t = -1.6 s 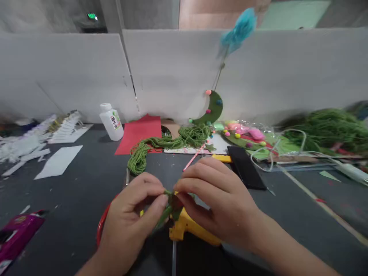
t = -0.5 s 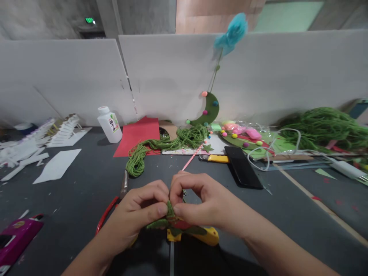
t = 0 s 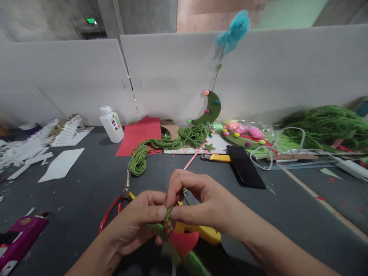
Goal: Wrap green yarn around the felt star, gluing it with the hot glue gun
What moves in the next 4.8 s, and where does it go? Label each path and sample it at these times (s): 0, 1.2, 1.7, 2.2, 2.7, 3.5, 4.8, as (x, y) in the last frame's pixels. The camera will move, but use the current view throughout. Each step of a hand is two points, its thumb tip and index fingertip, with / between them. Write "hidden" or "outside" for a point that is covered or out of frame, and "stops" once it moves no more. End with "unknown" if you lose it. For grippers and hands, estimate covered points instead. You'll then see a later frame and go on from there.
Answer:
green felt star: (170, 232) (167, 203) (166, 202) (165, 206) (166, 204) (166, 203) (160, 195)
left hand: (171, 209)/(175, 215) (163, 195)/(168, 199) (162, 195)/(167, 202) (160, 188)/(161, 192) (158, 190)/(162, 194) (162, 192)/(168, 195) (156, 180)/(156, 182)
right hand: (168, 213)/(173, 211) (180, 195)/(180, 194) (179, 195)/(179, 196) (170, 194)/(170, 193) (172, 192)/(174, 197) (174, 189)/(177, 195) (167, 181)/(166, 190)

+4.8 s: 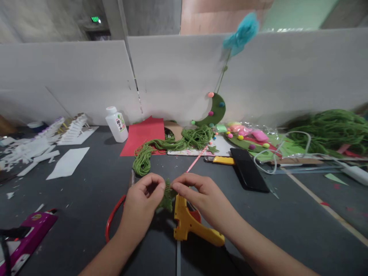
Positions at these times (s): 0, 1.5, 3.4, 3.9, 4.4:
green felt star: (167, 197) (131, 167) (143, 121) (94, 145) (64, 163)
skein of green yarn: (171, 145) (171, 145) hidden (179, 141) (175, 138)
left hand: (163, 183)/(163, 185) (134, 157)/(137, 151) (134, 108)/(141, 109) (103, 128)/(91, 121) (75, 148)/(70, 140)
right hand: (175, 185)/(173, 193) (152, 146)/(151, 146) unknown

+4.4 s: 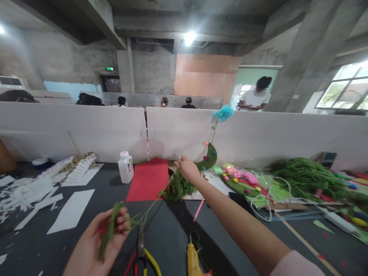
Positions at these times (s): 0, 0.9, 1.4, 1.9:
green felt star: (109, 231) (161, 190) (145, 203) (119, 223)
skein of green yarn: (179, 185) (183, 193) (182, 185) (195, 191)
left hand: (115, 214)/(115, 208) (164, 178)/(160, 179) unknown
right hand: (174, 166)/(174, 163) (179, 185)/(179, 180) (187, 178)/(188, 174) (177, 209)/(176, 201)

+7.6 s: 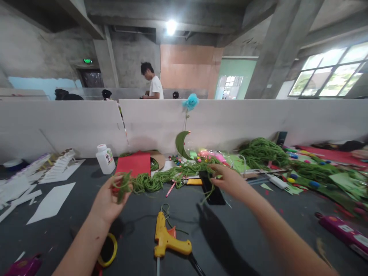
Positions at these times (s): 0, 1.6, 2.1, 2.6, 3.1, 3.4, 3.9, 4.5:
green felt star: (122, 188) (137, 265) (126, 231) (139, 190) (169, 217) (169, 215) (140, 194) (149, 205)
left hand: (126, 175)/(127, 173) (137, 232)/(151, 220) (131, 214)/(142, 204) (141, 179)/(142, 180) (162, 212)/(168, 217) (169, 205)/(169, 208) (144, 181)/(150, 179) (152, 194)/(156, 194)
right hand: (213, 176)/(208, 170) outside (189, 183)/(187, 179) (209, 165)/(208, 164) (163, 193)/(163, 189) (161, 190)/(161, 190) (185, 163)/(185, 166) (177, 175)/(178, 180)

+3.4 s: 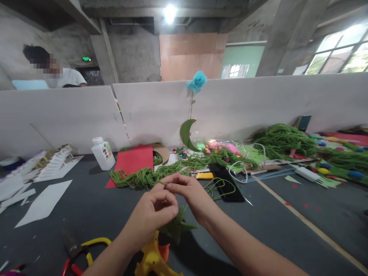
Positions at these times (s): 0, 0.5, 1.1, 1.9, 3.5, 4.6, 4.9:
green felt star: (178, 225) (136, 194) (149, 209) (160, 216) (141, 188) (153, 193) (136, 189)
yellow hot glue gun: (154, 259) (154, 259) (154, 259) (154, 259) (197, 170) (193, 194) (192, 200)
left hand: (178, 210)/(179, 215) (142, 177)/(150, 173) (153, 194)/(159, 193) (163, 201)/(161, 205) (137, 175)/(138, 179) (155, 188)/(155, 192) (140, 181)/(143, 182)
right hand: (165, 188)/(165, 188) (197, 149)/(198, 154) (186, 167)/(189, 173) (160, 189)/(151, 191) (178, 184)/(186, 182) unknown

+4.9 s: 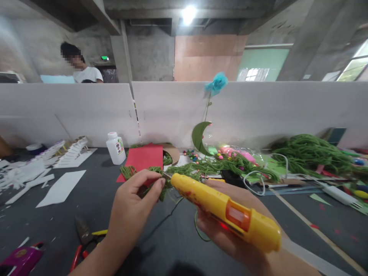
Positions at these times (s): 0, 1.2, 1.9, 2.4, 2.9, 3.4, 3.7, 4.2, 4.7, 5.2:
green felt star: (158, 188) (149, 187) (150, 186) (149, 186) (152, 187) (150, 183) (149, 183) (149, 182) (146, 168) (156, 176)
yellow hot glue gun: (223, 209) (217, 207) (217, 209) (217, 210) (218, 209) (216, 210) (216, 209) (217, 207) (200, 216) (155, 243)
left hand: (162, 181)/(164, 182) (155, 180)/(158, 184) (154, 179)/(158, 183) (155, 178)/(158, 182) (158, 177)/(161, 176) (160, 180)/(163, 182) (160, 181)/(162, 182) (160, 180)/(162, 183) (151, 167)/(150, 167) (157, 175)/(158, 176)
right hand: (193, 213)/(212, 224) (194, 206)/(203, 220) (194, 207)/(203, 222) (195, 203)/(206, 222) (194, 202)/(200, 217) (196, 207)/(207, 223) (195, 207)/(211, 225) (197, 203)/(201, 216) (191, 224)/(193, 221) (165, 257)/(168, 235)

